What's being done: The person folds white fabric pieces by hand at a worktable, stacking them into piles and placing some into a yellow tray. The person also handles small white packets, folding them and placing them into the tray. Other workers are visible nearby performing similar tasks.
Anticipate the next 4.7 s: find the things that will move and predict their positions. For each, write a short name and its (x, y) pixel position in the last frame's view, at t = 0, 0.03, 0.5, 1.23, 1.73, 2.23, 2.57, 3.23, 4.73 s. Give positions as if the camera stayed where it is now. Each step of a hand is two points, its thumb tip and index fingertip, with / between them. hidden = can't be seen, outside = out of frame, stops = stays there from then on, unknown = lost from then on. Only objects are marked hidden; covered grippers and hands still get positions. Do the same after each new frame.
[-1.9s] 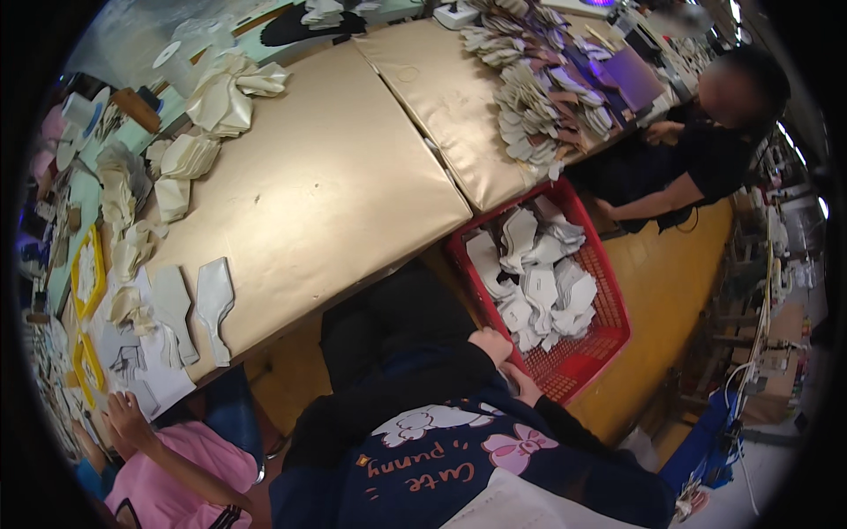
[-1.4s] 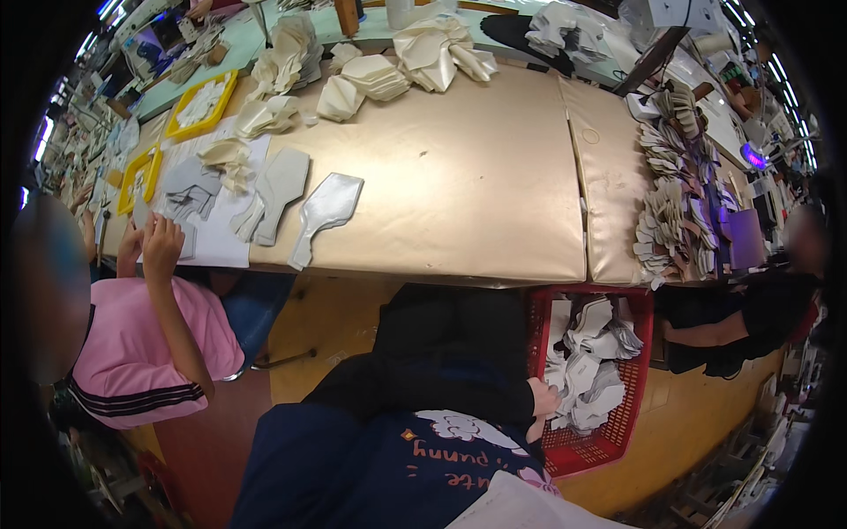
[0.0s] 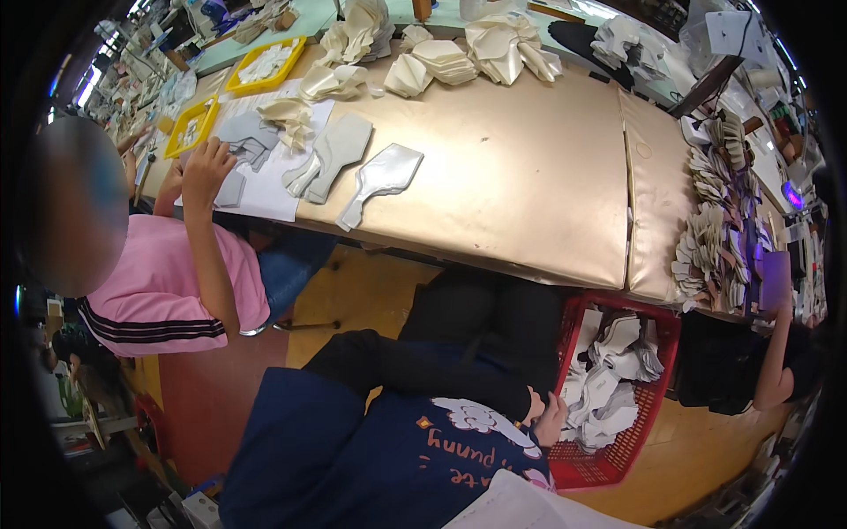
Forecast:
stack of plain white fabric pieces: (619, 337) (619, 337) (619, 337) (619, 337) (619, 337) (625, 329) (625, 329) (616, 229) (506, 223)
rubber band: hidden hidden hidden hidden hidden hidden hidden (597, 278) (491, 281)
left hand: (518, 424)/(518, 417) (514, 422)/(514, 415) (514, 422)/(518, 421) (540, 382)/(538, 368) (515, 314)/(516, 308) (507, 314)/(509, 309) (511, 314)/(513, 309) (585, 239)/(579, 232) (499, 219)/(516, 220)
right hand: (540, 411)/(550, 392) (539, 411)/(549, 391) (524, 412)/(540, 395) (533, 389)/(524, 398) (592, 352)/(589, 362) (606, 340)/(592, 344) (611, 332)/(601, 329) (605, 300)/(625, 266) (571, 201)/(570, 189)

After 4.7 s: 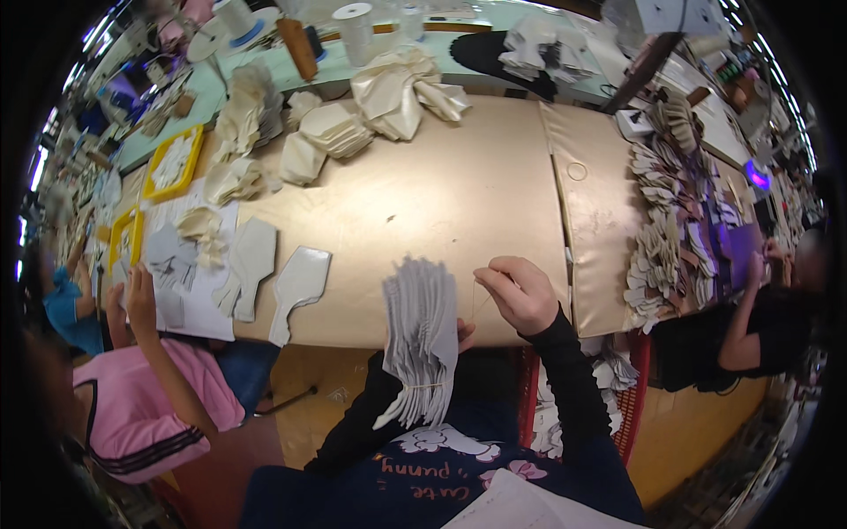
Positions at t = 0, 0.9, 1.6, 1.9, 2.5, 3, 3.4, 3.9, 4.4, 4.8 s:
stack of plain white fabric pieces: (421, 333) (357, 226) (370, 203) (360, 207) stops
large yellow tray of white packets: (173, 163) (173, 163) (173, 163) (173, 163) (176, 167) (170, 148) (232, 121) (542, 186) (547, 164) (523, 166)
rubber band: (421, 386) (395, 263) (431, 308) (474, 291) (550, 258) (597, 236) (597, 236) hidden hidden hidden
left hand: (421, 310)/(442, 300) (359, 217)/(355, 206) (387, 194)/(349, 191) (310, 167)/(259, 155) (182, 176)/(187, 177) (164, 172)/(169, 171) (187, 212)/(207, 199) (516, 314)/(515, 287) (372, 507)/(487, 466) (334, 402)/(445, 356)
right hand: (492, 282)/(488, 273) (492, 292)/(492, 278) (455, 299)/(451, 295) (608, 244)/(620, 225) (500, 297)/(500, 272) (498, 288)/(495, 264) (474, 263)/(468, 226) (598, 244)/(586, 224) (615, 176)/(603, 174) (615, 210)/(626, 193)

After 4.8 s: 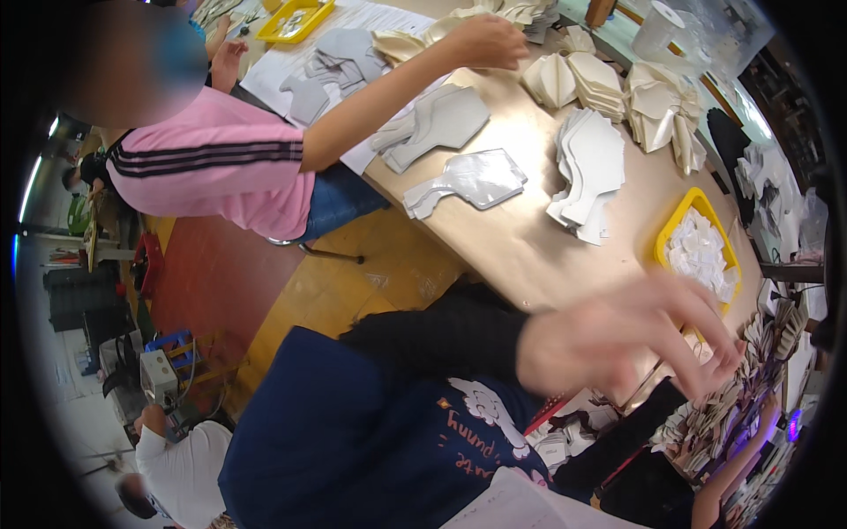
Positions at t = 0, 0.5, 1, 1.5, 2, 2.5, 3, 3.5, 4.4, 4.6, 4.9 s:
left hand: (602, 368)/(656, 377) (482, 185)/(476, 150) (416, 215)/(413, 188) (410, 221)/(415, 204) (409, 229)/(420, 200) (416, 229)/(418, 198) (430, 202)/(433, 169) (451, 203)/(464, 183) (583, 194)/(561, 167) (581, 196)/(579, 192) (610, 200)/(605, 196)
right hand: (725, 349)/(738, 345) (484, 192)/(486, 162) (482, 195)/(485, 165) (481, 196)/(484, 166) (481, 200)/(473, 170) (477, 201)/(470, 170) (486, 227)/(488, 203) (582, 363)/(586, 349) (715, 450)/(775, 437) (646, 205)/(665, 189) (612, 183)/(615, 158)

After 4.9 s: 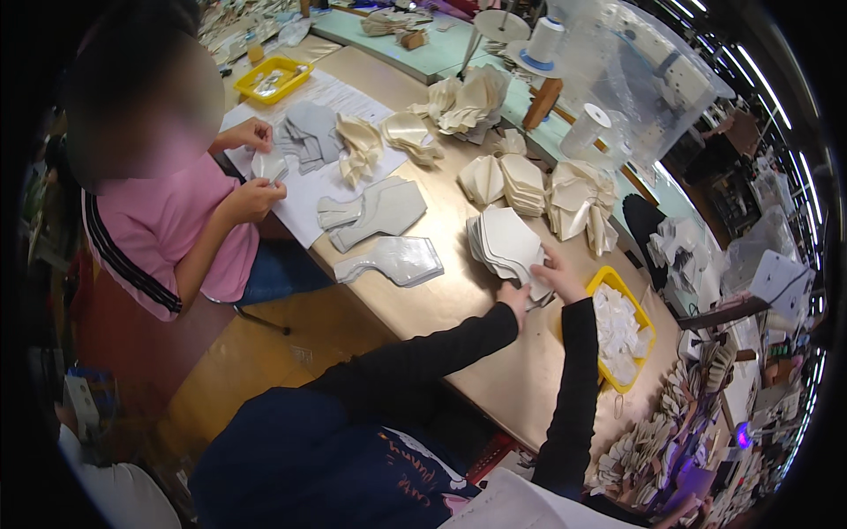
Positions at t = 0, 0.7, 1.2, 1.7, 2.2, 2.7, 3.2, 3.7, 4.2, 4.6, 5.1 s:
stack of plain white fabric pieces: (510, 250) (504, 244) (489, 243) (489, 243) (489, 243) (509, 245) (511, 242) (515, 239) (507, 236) (510, 236) (519, 214)
single white fabric piece: hidden (516, 236) (537, 251) (507, 350) hidden hidden hidden hidden hidden hidden hidden
left hand: (527, 282)/(523, 280) (496, 325)/(505, 321) (489, 316)/(499, 312) (494, 331)/(497, 317) (503, 273)/(541, 223) (497, 259)/(521, 229) (495, 250)/(529, 230) (494, 249)/(536, 230) (485, 236)/(524, 223) (482, 236)/(523, 224) (487, 223)/(513, 202)
right hand: (529, 268)/(534, 246) (531, 264)/(543, 234) (547, 287)/(558, 264) (524, 384)/(533, 367) (504, 339)/(512, 325) (495, 342)/(500, 331) (497, 340)/(501, 330) (499, 280)/(510, 259) (498, 287)/(510, 261) (497, 288)/(506, 260) (494, 286)/(499, 257)

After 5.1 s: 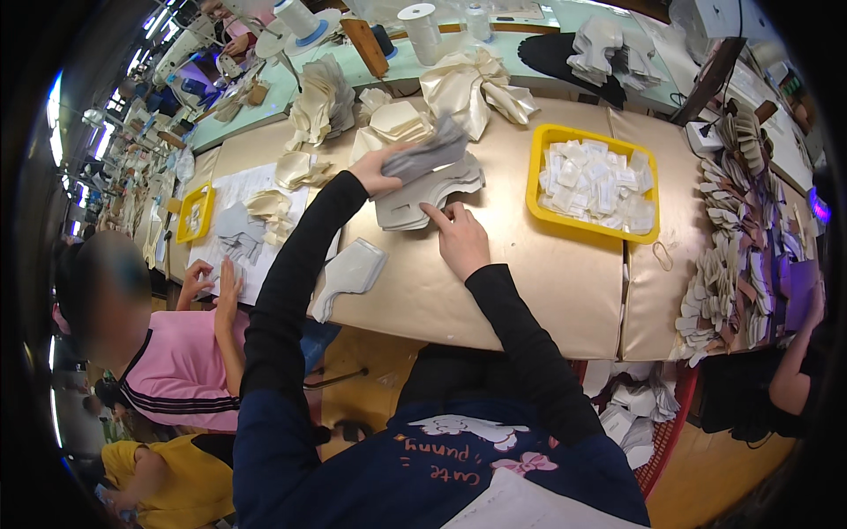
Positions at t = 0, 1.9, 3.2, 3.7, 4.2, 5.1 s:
stack of plain white fabric pieces: (426, 151) (438, 209) (413, 195) stops
stack of white fabric pieces with rectangular cutouts: (423, 197) (508, 332) (437, 265) (508, 287) (453, 281) (420, 261)
left hand: (396, 185)/(409, 148) (428, 222)/(422, 186) (451, 284)/(454, 268) (468, 309)/(470, 256) (437, 293)/(438, 272) (473, 337)/(479, 317)
right hand: (447, 230)/(427, 205) (550, 342)/(552, 308) (472, 292)/(486, 247) (521, 296)/(525, 259) (538, 282)/(549, 245) (556, 207)/(564, 188)

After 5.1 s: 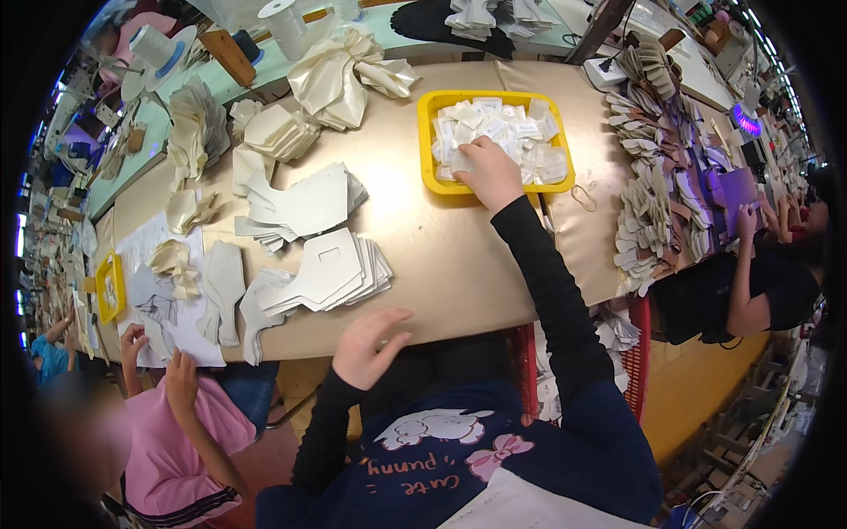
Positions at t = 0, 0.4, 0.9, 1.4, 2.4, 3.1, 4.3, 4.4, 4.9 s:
small white label packet: hidden hidden (493, 181) (449, 281) (398, 295) (432, 296) (438, 298) (436, 299) (431, 309)
small bunch of white label packets: hidden hidden (495, 161) (441, 269) (437, 242) (443, 237) stops
left hand: (407, 337)/(407, 315) (425, 351)/(429, 333) (438, 306)/(441, 288) (443, 291)/(439, 266) (384, 287)/(366, 271) (425, 308)/(428, 286) (430, 311)/(435, 300) (427, 308)/(432, 301) (422, 306)/(423, 305)
right hand: (458, 175)/(463, 153) (462, 158)/(464, 157) (501, 189)/(498, 188) (463, 277)/(458, 278) (458, 236)/(457, 220) (439, 304)/(436, 301) (445, 303)/(447, 299) (441, 306)/(443, 301) (439, 311)/(444, 306)

